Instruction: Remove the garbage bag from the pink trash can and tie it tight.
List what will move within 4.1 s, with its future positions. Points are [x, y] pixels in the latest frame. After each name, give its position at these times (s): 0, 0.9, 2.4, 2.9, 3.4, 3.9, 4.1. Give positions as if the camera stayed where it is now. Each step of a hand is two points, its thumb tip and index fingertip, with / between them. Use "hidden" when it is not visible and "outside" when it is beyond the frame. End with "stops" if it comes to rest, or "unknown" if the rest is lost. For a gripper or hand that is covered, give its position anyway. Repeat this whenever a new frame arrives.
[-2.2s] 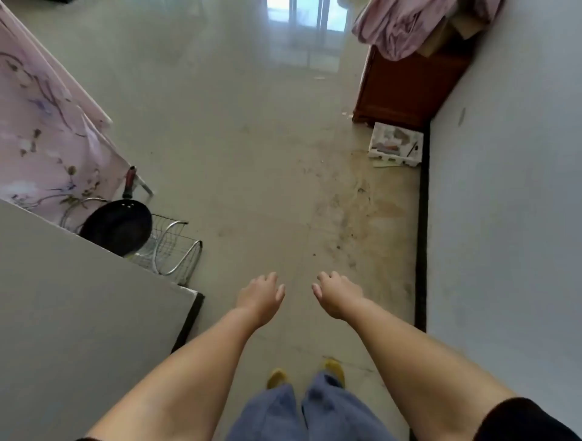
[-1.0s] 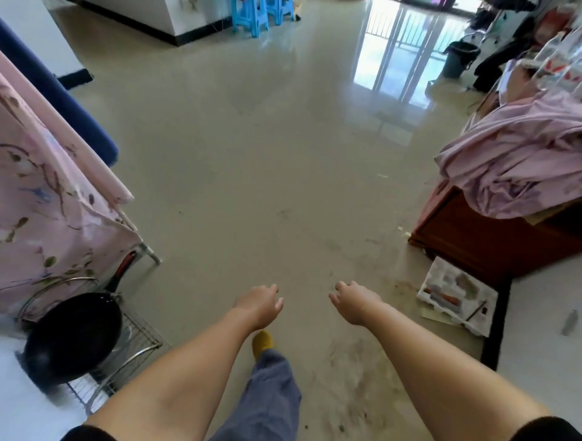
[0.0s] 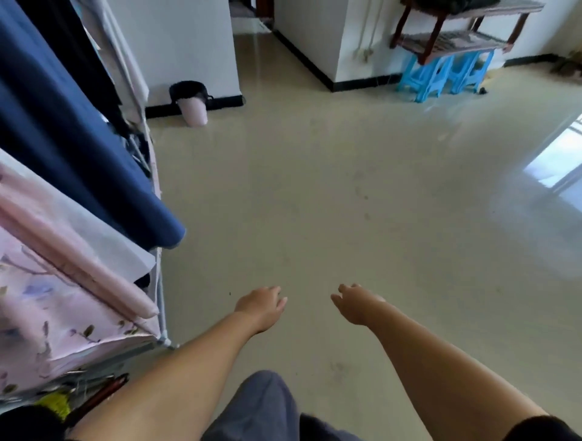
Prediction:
left hand: [284, 295]/[276, 293] [259, 126]/[254, 133] [203, 53]/[201, 60] [197, 95]/[197, 100] [190, 96]/[190, 97] [186, 99]/[187, 102] [184, 101]/[183, 103]
right hand: [335, 293]/[341, 289] [288, 125]/[293, 130] [223, 51]/[226, 56] [211, 90]/[214, 95] [204, 93]/[204, 96] [210, 92]/[210, 97] [213, 96]/[213, 96]

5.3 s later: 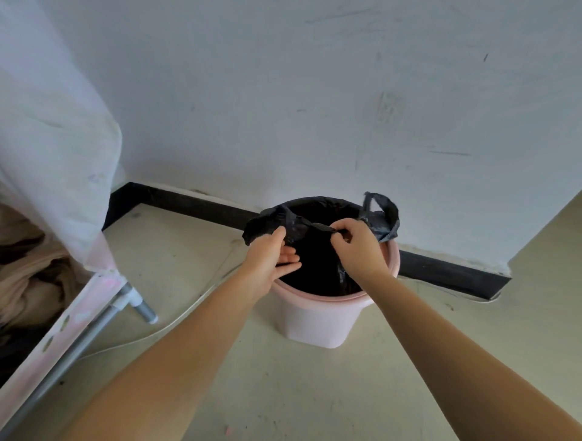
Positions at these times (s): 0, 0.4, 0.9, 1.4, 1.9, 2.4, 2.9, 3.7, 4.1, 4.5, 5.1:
black garbage bag: [318, 242] [319, 241] [344, 237] [342, 255] [321, 266] [325, 233] [413, 179] [390, 368] [394, 366] [387, 340] [381, 376]
pink trash can: [322, 289] [322, 289] [322, 289] [322, 289] [322, 289] [317, 294] [304, 259] [315, 248] stops
left hand: [284, 232]/[289, 242] [274, 220]/[276, 200] [325, 270]/[343, 259] [336, 221]/[336, 230] [327, 237]/[337, 246] [269, 276]/[268, 271] [293, 248]/[279, 248] [405, 295]/[392, 307] [356, 267]/[376, 276] [317, 195]/[321, 192] [408, 263]/[423, 270]
right hand: [334, 232]/[327, 227] [340, 260]/[329, 246] [315, 240]/[310, 247] [338, 272]/[328, 268] [340, 251]/[336, 259] [354, 183]/[343, 175] [504, 83]/[506, 66] [415, 306]/[408, 300] [419, 285]/[415, 277] [455, 226]/[459, 230] [366, 308]/[365, 258]

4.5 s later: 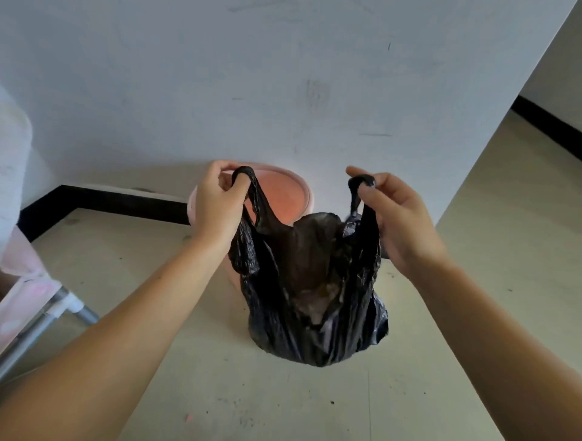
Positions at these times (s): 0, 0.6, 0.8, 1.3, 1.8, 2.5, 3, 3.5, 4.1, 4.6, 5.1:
black garbage bag: [314, 296] [306, 324] [305, 325] [304, 322] [306, 325] [305, 330] [308, 338] [306, 333] [307, 340] [301, 350] [308, 340]
left hand: [244, 173]/[246, 169] [323, 225]/[334, 227] [342, 247]/[359, 230] [290, 213]/[292, 218] [323, 270]/[332, 274] [301, 255]/[306, 258] [232, 300]/[221, 301] [216, 280]/[216, 287] [315, 273]/[325, 258] [319, 305]/[308, 312] [324, 313]/[312, 321]
right hand: [357, 188]/[357, 190] [291, 268]/[291, 226] [314, 254]/[314, 256] [323, 229]/[309, 239] [321, 237]/[314, 265] [317, 251]/[307, 249] [395, 298]/[391, 303] [389, 284]/[385, 298] [301, 275]/[301, 275] [330, 310]/[341, 314] [338, 317]/[349, 320]

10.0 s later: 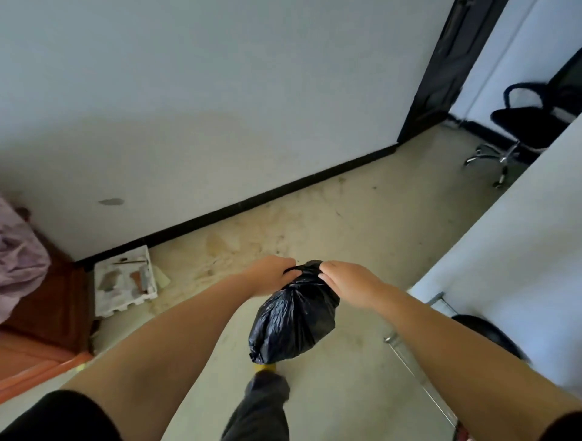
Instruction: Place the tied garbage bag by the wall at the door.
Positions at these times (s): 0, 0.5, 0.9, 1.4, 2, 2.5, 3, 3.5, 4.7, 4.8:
black garbage bag: [294, 317] [322, 176] [369, 140] [408, 110] [435, 88] [435, 97] [407, 129] [396, 149] [402, 136] [402, 136]
left hand: [299, 270]/[288, 277] [338, 161]/[330, 164] [380, 124]/[372, 129] [417, 101]/[409, 103] [441, 84]/[435, 86] [424, 97]/[423, 100] [383, 107]/[382, 108] [388, 104]/[384, 105] [410, 77]/[407, 80] [406, 79]/[403, 82]
right hand: [321, 273]/[329, 278] [353, 163]/[357, 171] [393, 125]/[394, 133] [428, 100]/[429, 108] [451, 84]/[451, 89] [433, 92]/[432, 98] [409, 123]/[409, 128] [396, 150]/[398, 153] [425, 73]/[423, 76] [421, 74]/[420, 77]

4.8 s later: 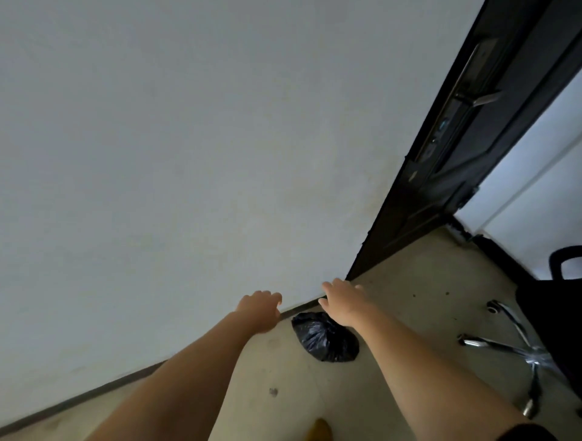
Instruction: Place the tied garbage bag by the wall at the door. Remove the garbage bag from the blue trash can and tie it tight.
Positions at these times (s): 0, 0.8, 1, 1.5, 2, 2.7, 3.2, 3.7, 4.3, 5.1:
left hand: [277, 306]/[278, 297] outside outside unknown
right hand: [321, 295]/[325, 289] [160, 438]/[160, 419] outside outside unknown

